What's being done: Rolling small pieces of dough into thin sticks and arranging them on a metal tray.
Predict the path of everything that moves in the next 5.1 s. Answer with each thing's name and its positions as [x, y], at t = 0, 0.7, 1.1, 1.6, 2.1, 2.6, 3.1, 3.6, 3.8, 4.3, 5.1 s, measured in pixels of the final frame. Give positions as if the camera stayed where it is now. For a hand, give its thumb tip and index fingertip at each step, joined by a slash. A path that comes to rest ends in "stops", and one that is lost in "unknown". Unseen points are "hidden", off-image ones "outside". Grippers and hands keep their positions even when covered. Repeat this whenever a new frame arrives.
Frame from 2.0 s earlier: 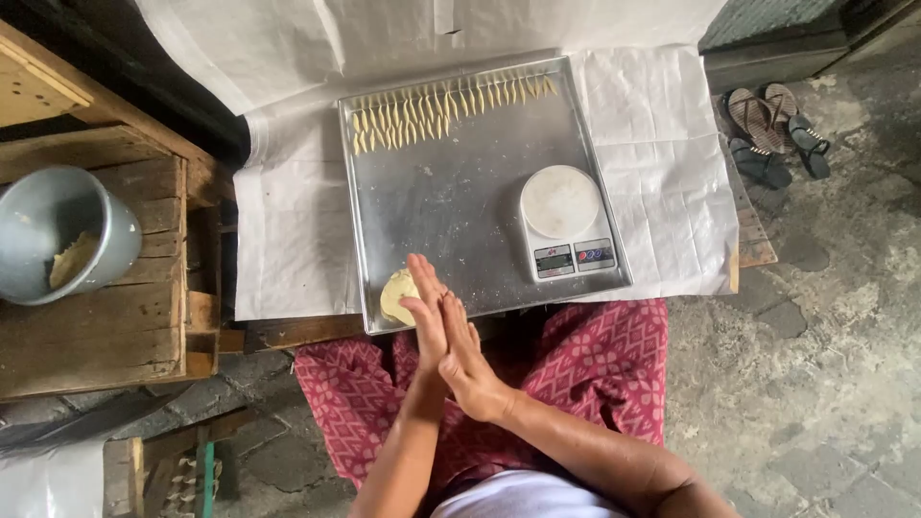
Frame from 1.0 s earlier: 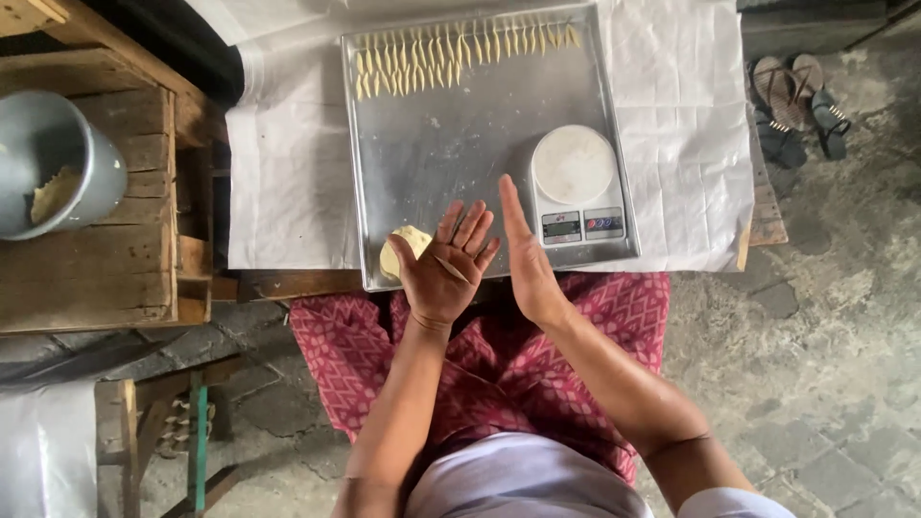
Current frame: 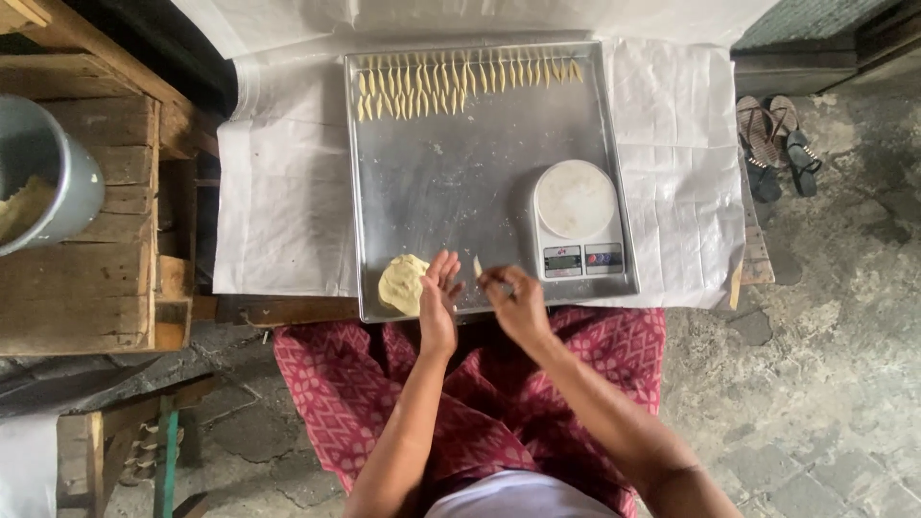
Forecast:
thin tapered dough stick: [478, 269] [472, 104] [459, 113] [467, 111] [460, 105] [454, 107] [477, 98] stops
left hand: [419, 276]/[445, 248] [491, 284]/[482, 276] [493, 281]/[483, 278] [492, 286]/[483, 281] [491, 288]/[481, 283] [488, 285]/[479, 282] [442, 285]/[440, 276] [411, 282]/[412, 273] stops
right hand: [482, 282]/[480, 280] [478, 117]/[477, 120] [472, 116]/[469, 122] [474, 140]/[480, 141] [465, 121]/[469, 125] [467, 125]/[466, 126] [435, 260]/[433, 258] [421, 292]/[422, 287] [420, 298]/[419, 286] [419, 287]/[418, 285] [425, 287]/[425, 289]

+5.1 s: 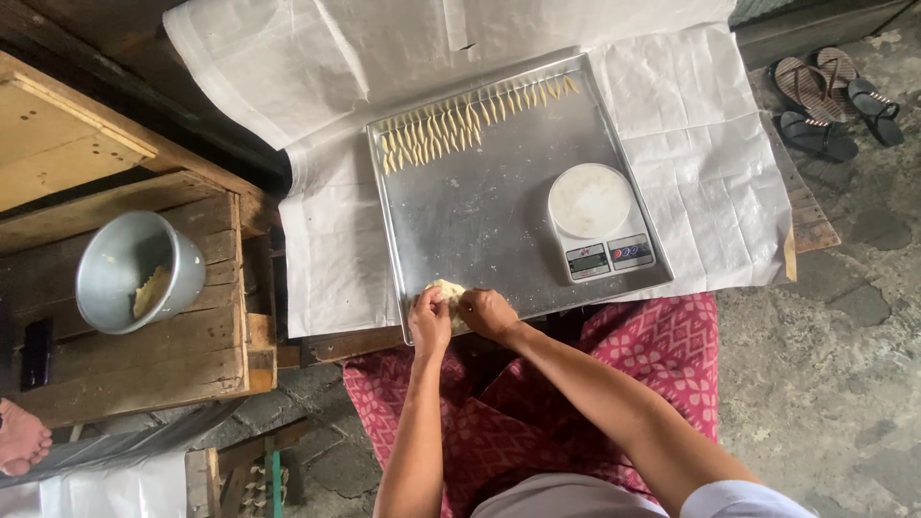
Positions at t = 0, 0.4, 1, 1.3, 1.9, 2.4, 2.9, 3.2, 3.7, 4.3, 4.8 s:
small dough piece shaped into a stick: hidden hidden [470, 292] [473, 286] [489, 280] [526, 252] [581, 200] [575, 207] [575, 207] [575, 207] [566, 218]
left hand: [449, 302]/[443, 291] [449, 302]/[442, 292] [447, 301]/[442, 290] [443, 306]/[440, 298] [454, 300]/[454, 291] [449, 301]/[445, 294] [447, 304]/[444, 298] [448, 304]/[444, 299] [457, 303]/[455, 297] [622, 453]/[606, 468] [499, 326]/[503, 310]
right hand: [461, 307]/[462, 308] [461, 310]/[462, 308] [466, 294]/[467, 294] [469, 289]/[469, 286] [486, 275]/[487, 288] [525, 247]/[530, 252] [582, 200]/[585, 192] [591, 188]/[588, 183] [560, 283]/[550, 276] [536, 286]/[530, 276] [565, 218]/[566, 212]

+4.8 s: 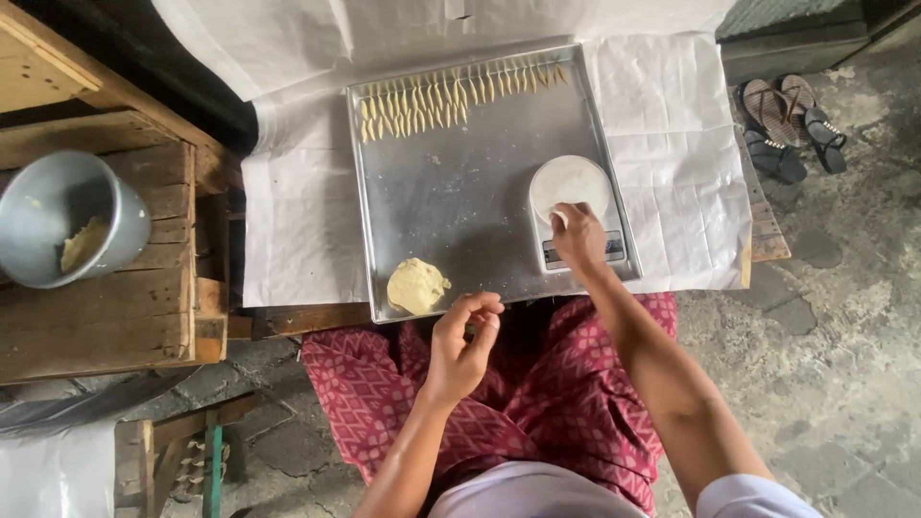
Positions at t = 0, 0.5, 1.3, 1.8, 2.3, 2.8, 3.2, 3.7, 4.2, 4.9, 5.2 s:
small dough piece shaped into a stick: [557, 214] [564, 209] [473, 292] hidden hidden hidden hidden hidden hidden hidden hidden
left hand: [495, 319]/[502, 302] [475, 316]/[479, 301] [476, 281]/[461, 280] [479, 294]/[484, 275] [436, 285]/[439, 257] [414, 290]/[415, 253] [456, 276]/[444, 243] [453, 278]/[441, 247] [448, 283]/[462, 245] [410, 287]/[445, 238] [419, 289]/[444, 242]
right hand: [555, 214]/[555, 208] [562, 208]/[559, 202] [474, 295]/[474, 291] [497, 258]/[497, 232] [465, 274]/[466, 247] [433, 298]/[452, 258] [441, 316]/[442, 267] [467, 309]/[456, 263] [494, 283]/[477, 233] [452, 353]/[458, 287] [459, 319]/[464, 262]

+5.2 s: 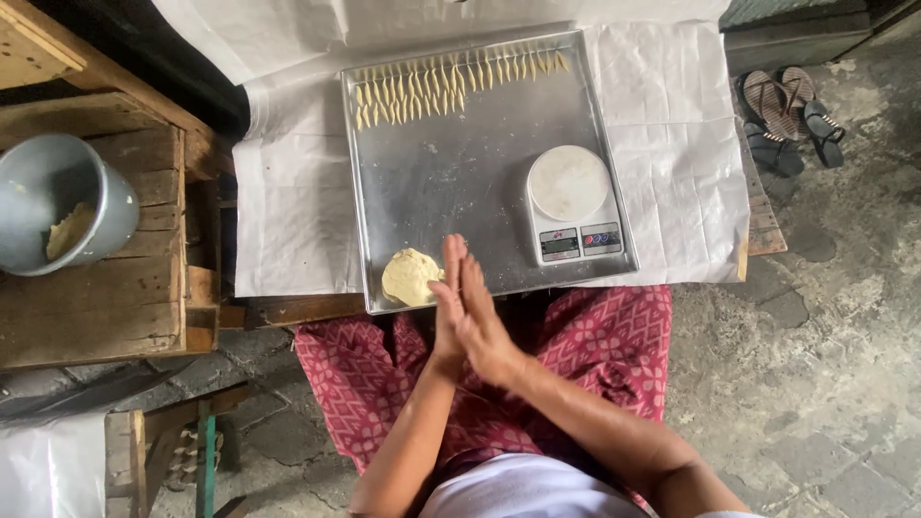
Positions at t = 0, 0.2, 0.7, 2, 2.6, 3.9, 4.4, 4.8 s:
small dough piece shaped into a stick: hidden hidden hidden [448, 300] [453, 297] [454, 109] [454, 112] [468, 103]
left hand: [417, 284]/[441, 235] [421, 291]/[440, 240] [433, 301]/[447, 243] [388, 275]/[447, 234] [407, 269]/[451, 236] [487, 269]/[482, 265] [484, 269]/[480, 267] [477, 273]/[477, 273]
right hand: [459, 315]/[462, 256] [459, 343]/[459, 279] [455, 369]/[456, 301] [457, 338]/[458, 294] [469, 309]/[460, 300] [472, 115]/[467, 118] [467, 116]/[470, 121] [461, 198]/[460, 199]

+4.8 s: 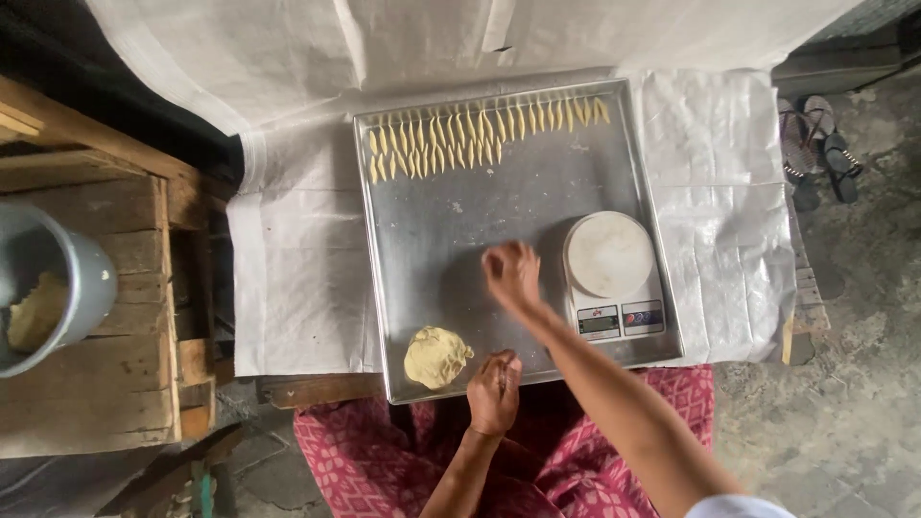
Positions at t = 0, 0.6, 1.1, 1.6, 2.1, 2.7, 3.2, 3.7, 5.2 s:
left hand: [515, 362]/[512, 354] [457, 354]/[452, 345] [453, 356]/[450, 349] [446, 353]/[446, 345] [445, 353]/[445, 345] [445, 353]/[444, 345] [445, 351]/[443, 344] [482, 364]/[478, 351] [488, 378]/[490, 370]
right hand: [489, 255]/[489, 257] [457, 354]/[462, 348] [452, 362]/[453, 355] [453, 365]/[455, 358] [455, 364]/[457, 356] [456, 366]/[456, 359] [458, 364]/[458, 357] [486, 366]/[486, 358] [491, 394]/[493, 381]

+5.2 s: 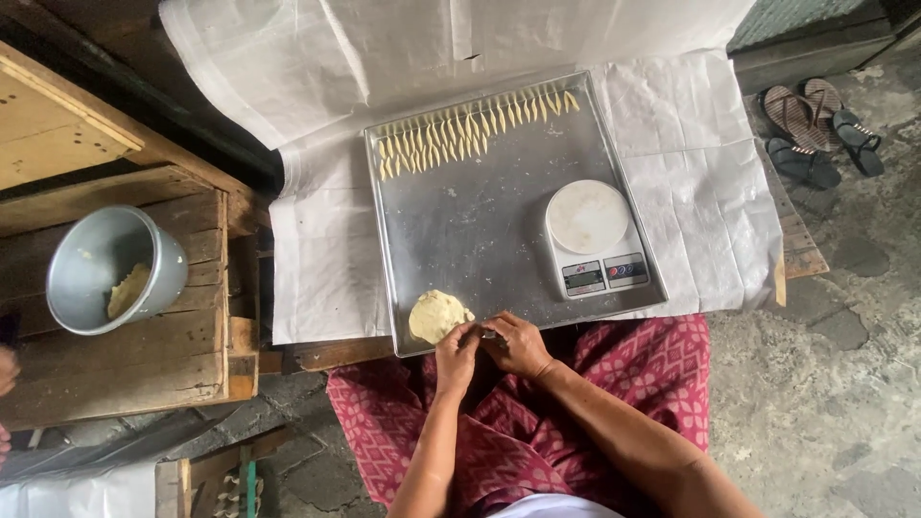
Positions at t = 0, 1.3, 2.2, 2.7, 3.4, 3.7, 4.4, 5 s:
tiny pinch of dough: [486, 332] [488, 329] [480, 324] [530, 289] [503, 312] [502, 309] hidden hidden
left hand: [481, 329]/[483, 323] [484, 329]/[480, 325] [478, 330]/[473, 314] [462, 325]/[460, 310] [474, 327]/[474, 312] [479, 327]/[480, 315] [478, 327]/[482, 328] [492, 334]/[498, 331]
right hand: [483, 340]/[484, 328] [484, 334]/[487, 329] [486, 338]/[483, 331] [525, 297]/[527, 285] [504, 315]/[503, 305] [509, 312]/[501, 302] [502, 342]/[481, 320] [514, 301]/[513, 289]

